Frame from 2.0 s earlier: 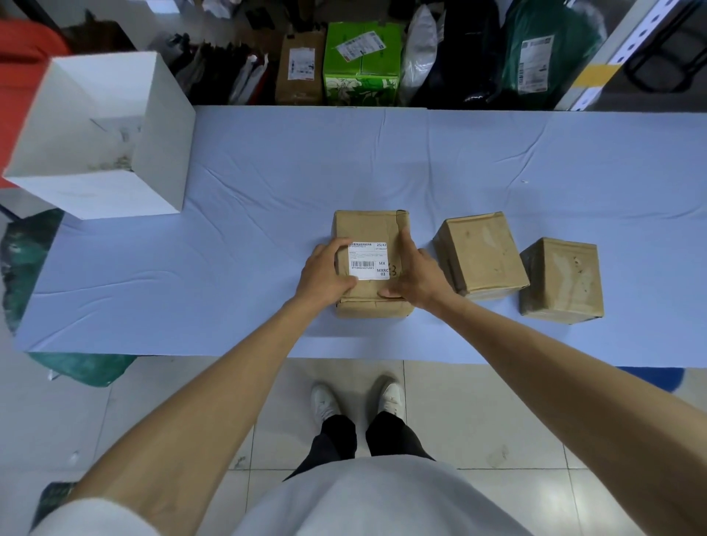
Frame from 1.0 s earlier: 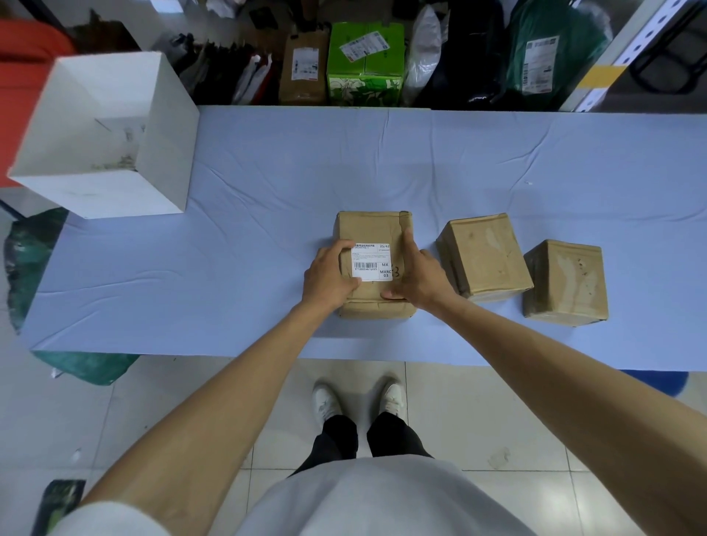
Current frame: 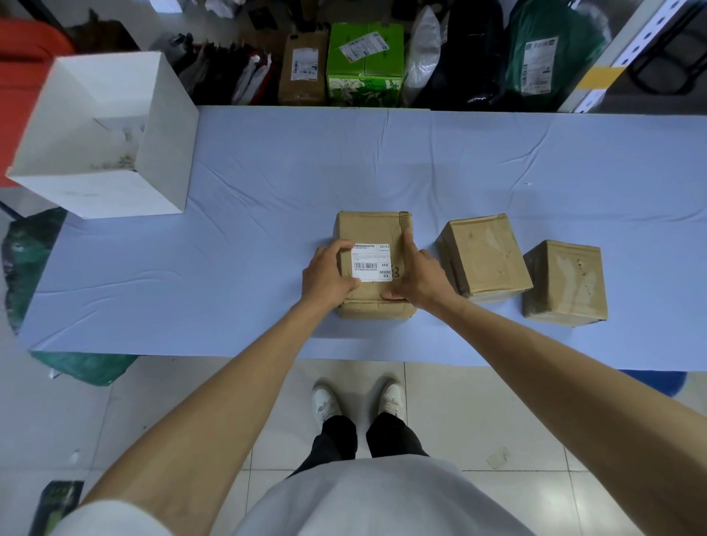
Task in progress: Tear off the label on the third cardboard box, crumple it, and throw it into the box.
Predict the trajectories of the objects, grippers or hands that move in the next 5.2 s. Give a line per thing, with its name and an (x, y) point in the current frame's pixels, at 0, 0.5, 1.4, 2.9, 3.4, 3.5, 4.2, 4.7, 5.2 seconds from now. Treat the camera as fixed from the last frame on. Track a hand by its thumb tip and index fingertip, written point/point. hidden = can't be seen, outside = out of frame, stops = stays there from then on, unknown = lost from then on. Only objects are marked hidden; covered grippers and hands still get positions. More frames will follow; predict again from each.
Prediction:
left hand: (358, 282)/(355, 249) (349, 267)/(348, 244) (344, 240)/(345, 248) (357, 246)/(352, 244) (348, 242)/(349, 247) (350, 243)/(350, 249) (357, 246)/(354, 249) stops

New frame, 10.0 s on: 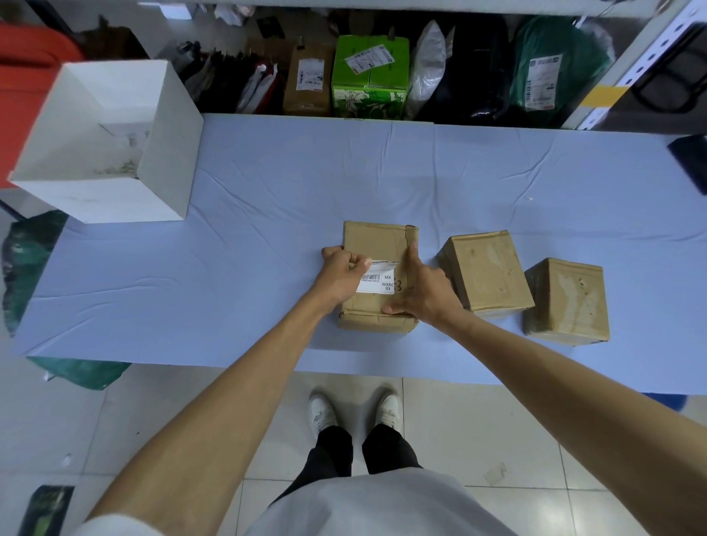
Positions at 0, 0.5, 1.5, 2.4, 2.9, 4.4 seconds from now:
white barcode shipping label: (378, 277) (379, 278) (379, 279) (383, 282) (384, 276) (367, 264)
left hand: (366, 261)/(364, 267) (366, 261)/(365, 264) (367, 261)/(367, 268) (369, 271)/(372, 274) (369, 269)/(371, 271) (346, 251)/(356, 254)
right hand: (384, 310)/(414, 240) (383, 309)/(413, 240) (384, 308)/(415, 239) (384, 310)/(422, 239) (386, 305)/(425, 233) (382, 310)/(437, 225)

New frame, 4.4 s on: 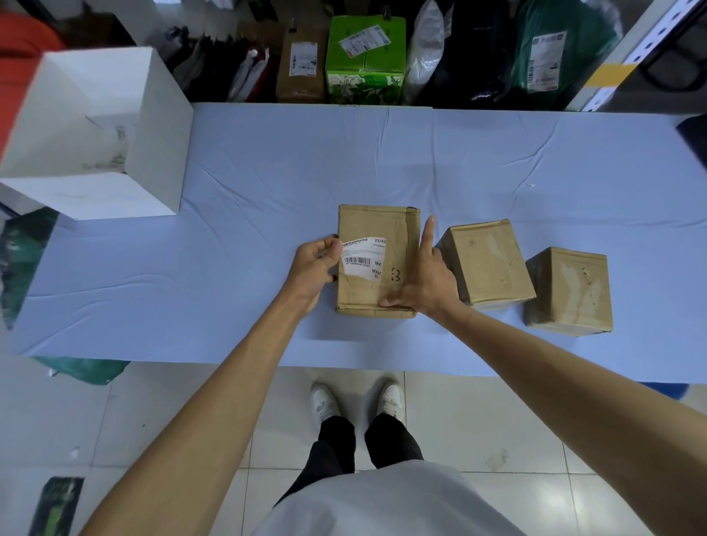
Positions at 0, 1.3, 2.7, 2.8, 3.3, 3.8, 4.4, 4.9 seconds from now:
white barcode shipping label: (363, 257) (344, 223) (363, 232) (360, 231) (360, 238) (356, 236) (366, 215) (374, 218)
large brown cardboard box marked 3: (378, 261) (378, 267) (389, 273) (387, 274) (380, 272) (385, 273) (386, 284) (386, 284)
left hand: (341, 244)/(352, 247) (343, 273)/(332, 223) (358, 287)/(362, 240) (355, 286)/(359, 239) (341, 247)/(337, 244) (334, 222)/(336, 226) (349, 215)/(347, 214) (365, 217)/(361, 210)
right hand: (379, 304)/(435, 216) (397, 249)/(410, 233) (369, 258)/(425, 244) (386, 252)/(425, 245) (393, 257)/(423, 249) (408, 251)/(418, 224) (379, 236)/(383, 228) (391, 230)/(389, 234)

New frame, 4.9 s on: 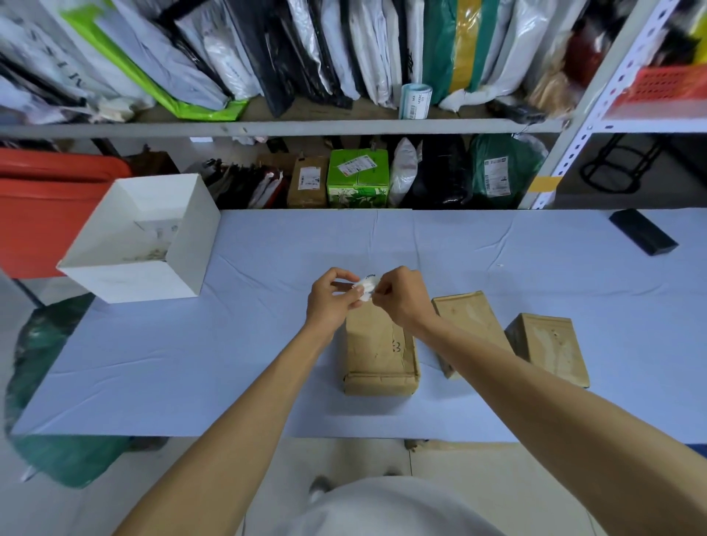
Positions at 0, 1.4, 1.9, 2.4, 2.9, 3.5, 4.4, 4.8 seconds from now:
white barcode shipping label: (367, 287) (360, 276) (369, 276) (367, 281) (363, 287) (371, 282) (340, 290) (314, 289)
left hand: (360, 287)/(357, 281) (364, 276)/(354, 275) (368, 276)/(363, 271) (365, 280)/(360, 277) (361, 284)/(359, 282) (370, 281)/(368, 278) (334, 290)/(335, 284) (320, 288)/(311, 285)
right hand: (382, 297)/(380, 301) (372, 273)/(361, 270) (378, 270)/(376, 265) (374, 275)/(367, 276) (364, 291)/(362, 285) (372, 285)/(372, 286) (341, 279)/(342, 285) (317, 287)/(319, 289)

